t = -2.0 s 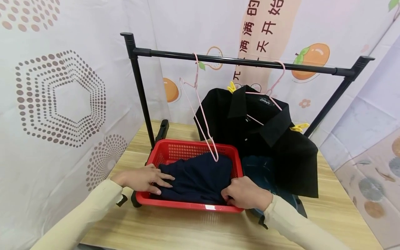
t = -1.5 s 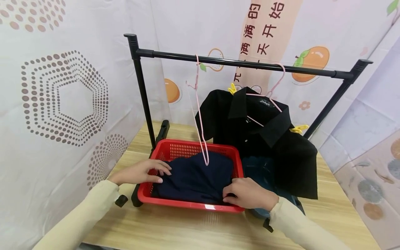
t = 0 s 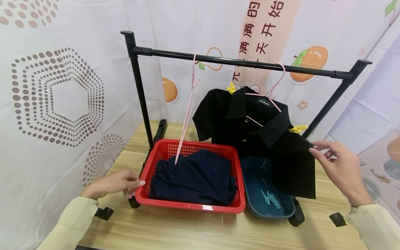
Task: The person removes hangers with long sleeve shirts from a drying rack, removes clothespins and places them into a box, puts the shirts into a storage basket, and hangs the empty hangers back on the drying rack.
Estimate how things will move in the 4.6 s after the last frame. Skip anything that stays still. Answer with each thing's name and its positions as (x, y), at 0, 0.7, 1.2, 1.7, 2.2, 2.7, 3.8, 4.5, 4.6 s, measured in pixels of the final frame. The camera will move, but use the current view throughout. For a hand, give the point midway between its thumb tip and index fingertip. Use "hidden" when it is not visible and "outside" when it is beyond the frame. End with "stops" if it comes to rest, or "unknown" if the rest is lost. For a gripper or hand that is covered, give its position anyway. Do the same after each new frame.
black collared shirt: (255, 139) (254, 139) (254, 139) (240, 135) (219, 131) (204, 128) (243, 137) (225, 153) (222, 153)
pink wire hanger: (267, 98) (267, 98) (261, 98) (236, 95) (209, 91) (194, 88) (245, 93) (215, 123) (210, 125)
right hand: (313, 149) (310, 150) (305, 148) (285, 141) (257, 140) (238, 137) (300, 141) (268, 162) (263, 163)

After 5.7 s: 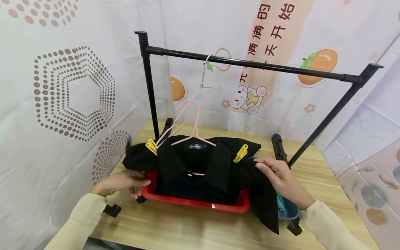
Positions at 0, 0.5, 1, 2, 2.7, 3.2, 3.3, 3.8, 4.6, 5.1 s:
black collared shirt: (203, 163) (202, 171) (205, 173) stops
pink wire hanger: (195, 135) (202, 148) (203, 151) (203, 154) (203, 154) (203, 153) (203, 153) (200, 155) (201, 158) (201, 159)
yellow clothespin: (241, 153) (241, 153) (241, 153) (241, 153) (241, 174) (239, 174) (241, 175) (240, 175) (236, 177) (240, 180)
left hand: (143, 188) (142, 188) (136, 174) (157, 172) (154, 171) (154, 170) (155, 169) (157, 176) (156, 180) (156, 180)
right hand: (255, 168) (252, 181) (252, 184) (251, 186) (243, 177) (238, 174) (238, 175) stops

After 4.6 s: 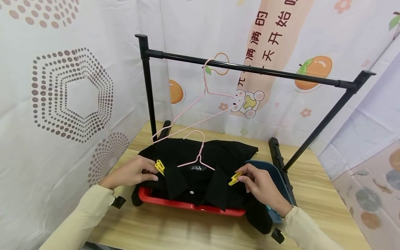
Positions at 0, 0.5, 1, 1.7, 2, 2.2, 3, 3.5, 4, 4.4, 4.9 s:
yellow clothespin: (235, 178) (236, 180) (237, 176) (235, 172) (237, 171) (240, 170) (253, 170) (265, 171) (270, 173) (273, 176) (275, 180)
right hand: (237, 178) (238, 178) (241, 173) (237, 173) (240, 173) (243, 172) (257, 172) (268, 173) (273, 175) (276, 177) (278, 181)

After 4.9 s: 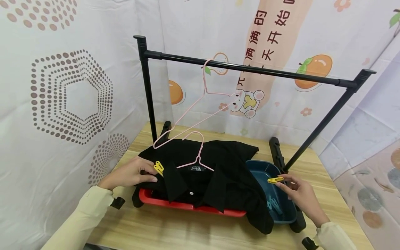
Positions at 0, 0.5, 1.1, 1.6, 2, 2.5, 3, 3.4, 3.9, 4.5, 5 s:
yellow clothespin: (276, 180) (279, 184) (275, 187) (274, 189) (270, 186) stops
right hand: (278, 181) (281, 184) (277, 187) (276, 189) (276, 187) (269, 180) (262, 176) (255, 175) (246, 174) (230, 172) (215, 174)

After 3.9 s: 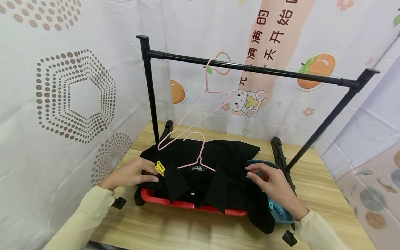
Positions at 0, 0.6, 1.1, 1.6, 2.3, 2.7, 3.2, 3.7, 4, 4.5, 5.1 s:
pink wire hanger: (199, 161) (199, 162) (199, 162) (198, 162) (199, 161) (199, 157) (201, 153) (203, 148) (201, 154) (199, 161) (199, 163)
right hand: (248, 174) (232, 171) (216, 173) (208, 174) (193, 175) (186, 174) (176, 173) (170, 167) (163, 167) (157, 174) (149, 171)

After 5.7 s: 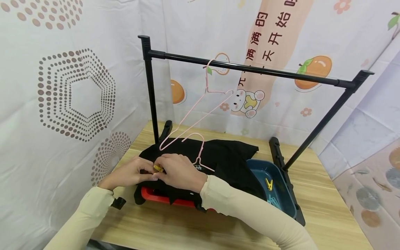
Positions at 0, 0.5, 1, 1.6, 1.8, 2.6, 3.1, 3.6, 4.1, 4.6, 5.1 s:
yellow clothespin: (158, 168) (159, 170) (157, 167) (154, 170) (158, 170) (177, 168) (192, 169) (203, 170) (210, 169) (218, 167) (230, 163)
right hand: (152, 174) (150, 178) (150, 172) (147, 175) (150, 174) (170, 172) (186, 171) (198, 171) (206, 168) (215, 166) (228, 162)

